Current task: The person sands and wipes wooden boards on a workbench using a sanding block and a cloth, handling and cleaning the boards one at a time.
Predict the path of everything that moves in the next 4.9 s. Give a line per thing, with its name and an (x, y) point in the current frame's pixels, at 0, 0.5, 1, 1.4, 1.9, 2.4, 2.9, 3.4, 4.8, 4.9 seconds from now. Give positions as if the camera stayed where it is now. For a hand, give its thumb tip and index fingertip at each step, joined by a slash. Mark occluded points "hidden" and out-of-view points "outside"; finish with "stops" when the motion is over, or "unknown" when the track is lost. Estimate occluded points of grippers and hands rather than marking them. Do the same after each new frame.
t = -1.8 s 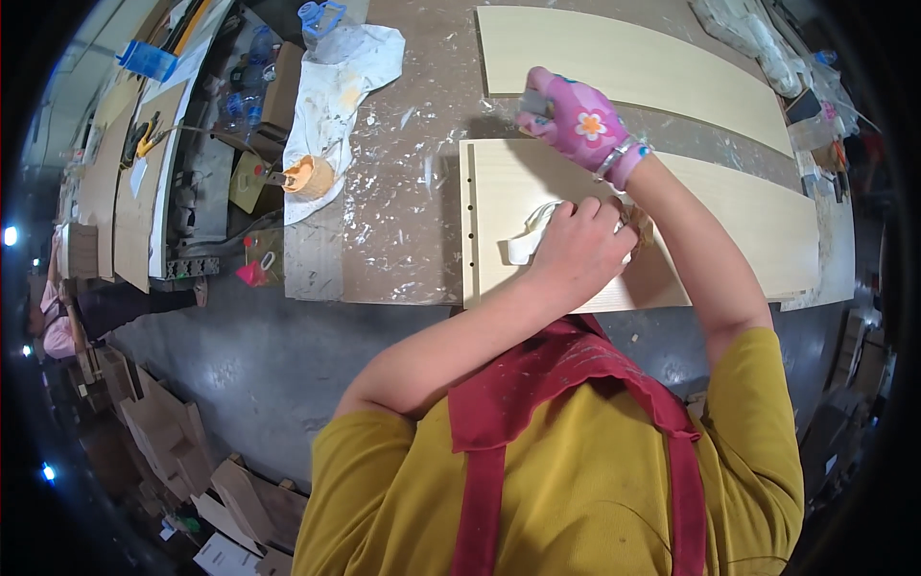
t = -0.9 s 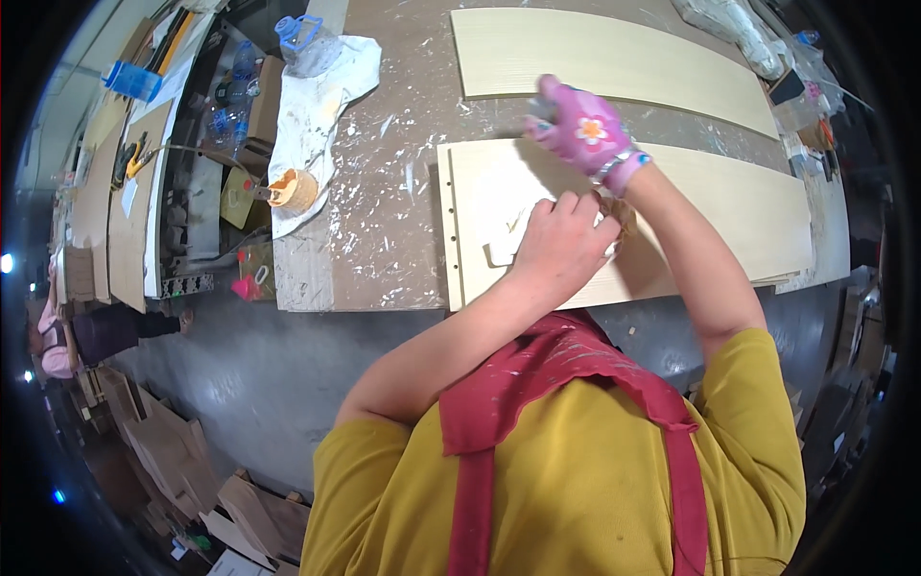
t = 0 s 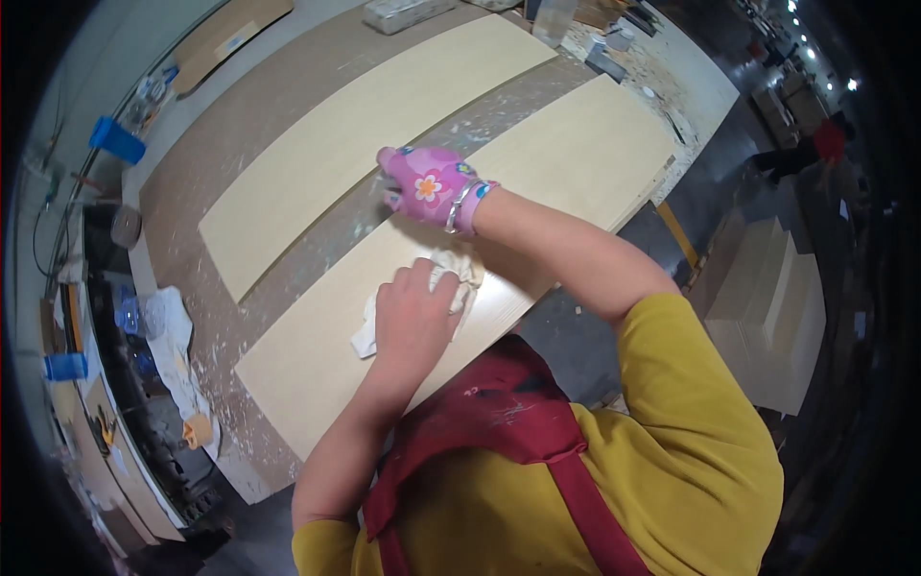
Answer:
crumpled white cloth: (443, 276) (534, 189) (534, 176) (549, 110) (213, 360) (235, 339) (237, 350) (269, 450) (688, 181) (616, 178)
small grey and yellow sanding block: (389, 187) (489, 119) (613, 50) (613, 103) (611, 94) (615, 89) (605, 89) (601, 91) (700, 135) (681, 137)
light wooden board with drilled holes: (468, 259) (468, 259) (468, 259) (460, 257) (453, 267) (447, 274) (442, 262) (448, 256) (534, 200) (509, 194)
left hand: (450, 303)/(442, 289) (538, 216)/(538, 197) (539, 200)/(535, 181) (556, 134)/(540, 110) (225, 376)/(209, 369) (235, 346)/(219, 347) (239, 345)/(217, 345) (289, 447)/(281, 450) (689, 180)/(676, 174) (602, 161)/(591, 163)
right hand: (391, 187)/(400, 173) (496, 119)/(495, 113) (619, 47)/(618, 45) (627, 102)/(611, 96) (629, 92)/(618, 85) (631, 87)/(624, 81) (618, 85)/(610, 77) (617, 84)/(604, 76) (712, 140)/(698, 131) (693, 139)/(682, 132)

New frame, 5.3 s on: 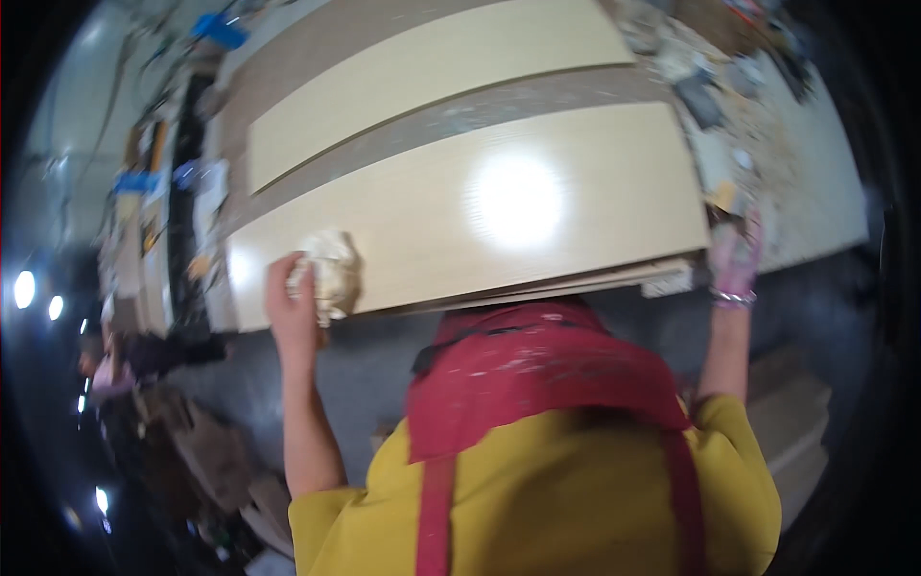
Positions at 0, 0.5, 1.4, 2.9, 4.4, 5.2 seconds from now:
crumpled white cloth: (330, 274) (691, 205) (701, 217) (324, 351) (296, 198) (656, 291)
small grey and yellow sanding block: (727, 197) (614, 257) (596, 246) (718, 208) (712, 102) (733, 150)
light wooden board with drilled holes: (475, 209) (571, 204) (571, 204) (424, 240) (477, 187) (489, 197)
left hand: (306, 269)/(299, 258) (684, 211)/(696, 192) (685, 214)/(704, 219) (379, 323)/(349, 275) (294, 193)/(304, 175) (639, 284)/(671, 268)
right hand: (756, 208)/(739, 184) (614, 260)/(602, 235) (597, 250)/(593, 225) (738, 207)/(723, 186) (739, 108)/(721, 96) (754, 159)/(736, 143)

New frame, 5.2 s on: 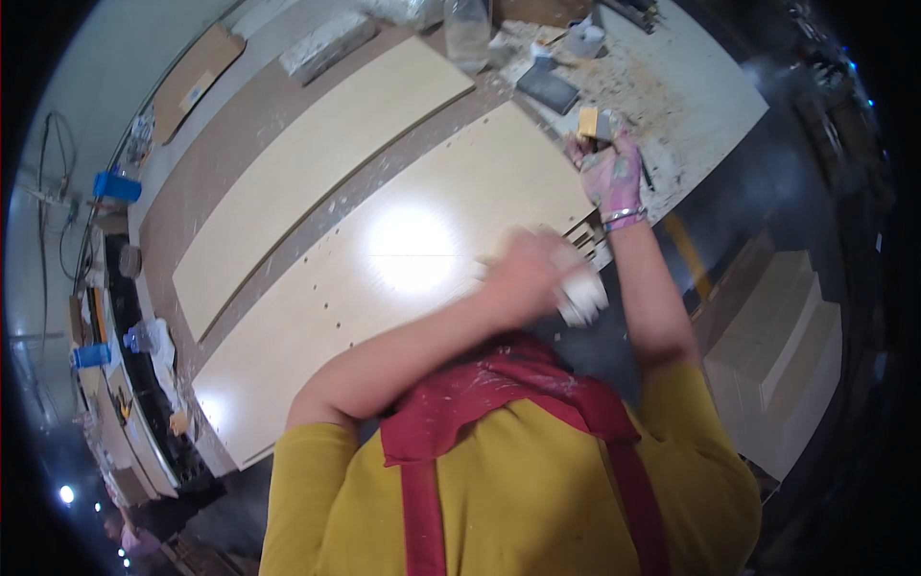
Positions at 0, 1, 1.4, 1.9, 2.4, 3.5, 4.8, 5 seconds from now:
crumpled white cloth: (573, 288) (480, 150) (442, 228) (438, 232) (438, 233) (430, 230) (385, 208) (388, 201)
small grey and yellow sanding block: (596, 125) (627, 206) (623, 174) (517, 101) (518, 89) (552, 145) (579, 165) (558, 131)
left hand: (555, 289)/(577, 262) (467, 137)/(476, 134) (438, 232)/(424, 204) (436, 234)/(418, 210) (435, 235)/(417, 209) (425, 232)/(410, 205) (388, 209)/(366, 201) (388, 205)/(367, 196)
right hand: (618, 123)/(596, 118) (648, 202)/(632, 200) (648, 168)/(633, 153) (516, 101)/(519, 83) (516, 98)/(515, 81) (554, 152)/(541, 130) (564, 169)/(575, 145) (549, 138)/(560, 116)

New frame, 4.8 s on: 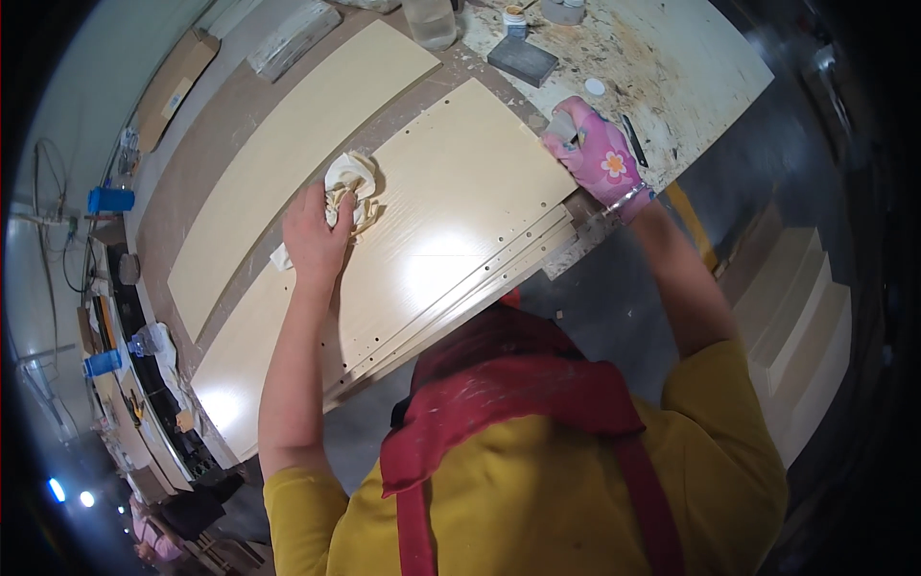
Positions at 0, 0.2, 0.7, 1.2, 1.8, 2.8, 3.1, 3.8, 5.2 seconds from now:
crumpled white cloth: (348, 193) (350, 186) (356, 173) (524, 121) (473, 52) (342, 182) (346, 179) (365, 168) (358, 165)
small grey and yellow sanding block: (560, 130) (533, 93) (622, 181) (465, 257) (464, 251) (557, 211) (588, 182) (492, 265) (430, 337)
left hand: (350, 195)/(328, 188) (351, 191)/(329, 182) (354, 169)/(334, 155) (540, 133)/(537, 110) (473, 33)/(458, 22) (339, 181)/(333, 170) (343, 178)/(335, 166) (360, 169)/(350, 153) (350, 161)/(348, 143)
right hand: (541, 135)/(556, 107) (522, 101)/(536, 76) (614, 180)/(620, 154) (461, 271)/(456, 238) (457, 266)/(453, 226) (554, 216)/(562, 193) (583, 186)/(603, 161) (485, 272)/(500, 243) (429, 336)/(434, 320)

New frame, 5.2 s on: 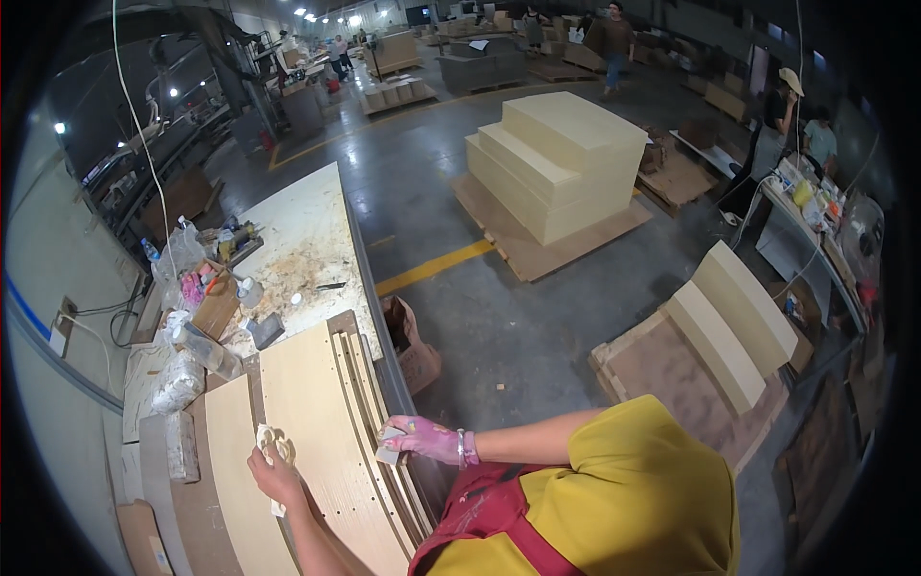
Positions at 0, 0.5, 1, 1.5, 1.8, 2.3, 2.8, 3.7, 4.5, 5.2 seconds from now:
crumpled white cloth: (275, 449) (236, 472) (256, 551) (300, 571) outside (305, 563) (307, 567) (305, 566) (302, 562) (299, 559)
small grey and yellow sanding block: (390, 445) (400, 432) (387, 432) (424, 387) (405, 350) (340, 364) (333, 317) (343, 377) (331, 330) (360, 408)
left hand: (268, 448)/(259, 447) (222, 472)/(227, 463) (242, 556)/(240, 544) (290, 568)/(280, 563) outside (308, 567)/(290, 568) (306, 571)/(297, 574) (306, 570)/(295, 573) (302, 566)/(292, 571) (300, 563)/(289, 565)
right hand: (383, 442)/(381, 440) (395, 422)/(390, 423) (380, 421)/(377, 423) (427, 367)/(417, 372) (406, 333)/(400, 338) (339, 371)/(325, 352) (339, 318)/(321, 303) (347, 379)/(330, 367) (331, 336)/(321, 323) (367, 414)/(345, 401)

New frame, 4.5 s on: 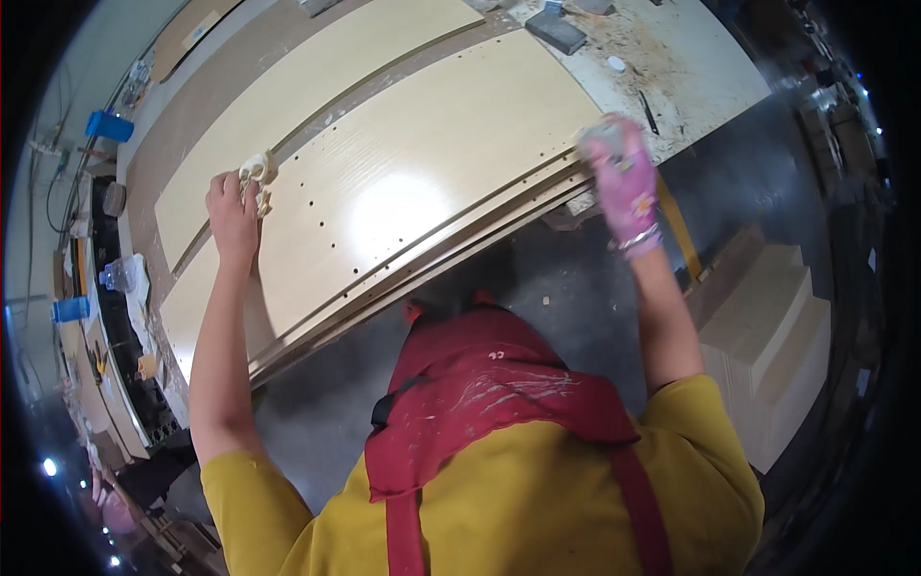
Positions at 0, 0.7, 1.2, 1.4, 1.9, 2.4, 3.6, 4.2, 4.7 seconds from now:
crumpled white cloth: (256, 181) (259, 177) (264, 175) (267, 174) (251, 162) (198, 259) (200, 257) (210, 239) (161, 255)
small grey and yellow sanding block: (599, 141) (494, 209) (431, 242) (395, 259) (305, 326) (291, 347) (206, 414) (288, 292) (366, 80)
left hand: (251, 185)/(240, 176) (253, 181)/(245, 169) (260, 179)/(252, 167) (261, 178)/(253, 164) (240, 165)/(237, 150) (193, 268)/(185, 249) (192, 263)/(189, 241) (204, 248)/(199, 227) (157, 264)/(153, 240)
right hand: (591, 144)/(604, 123) (488, 220)/(499, 186) (427, 250)/(427, 217) (401, 265)/(395, 241) (305, 341)/(307, 319) (297, 360)/(291, 330) (213, 423)/(200, 402) (286, 296)/(286, 265) (385, 58)/(359, 57)

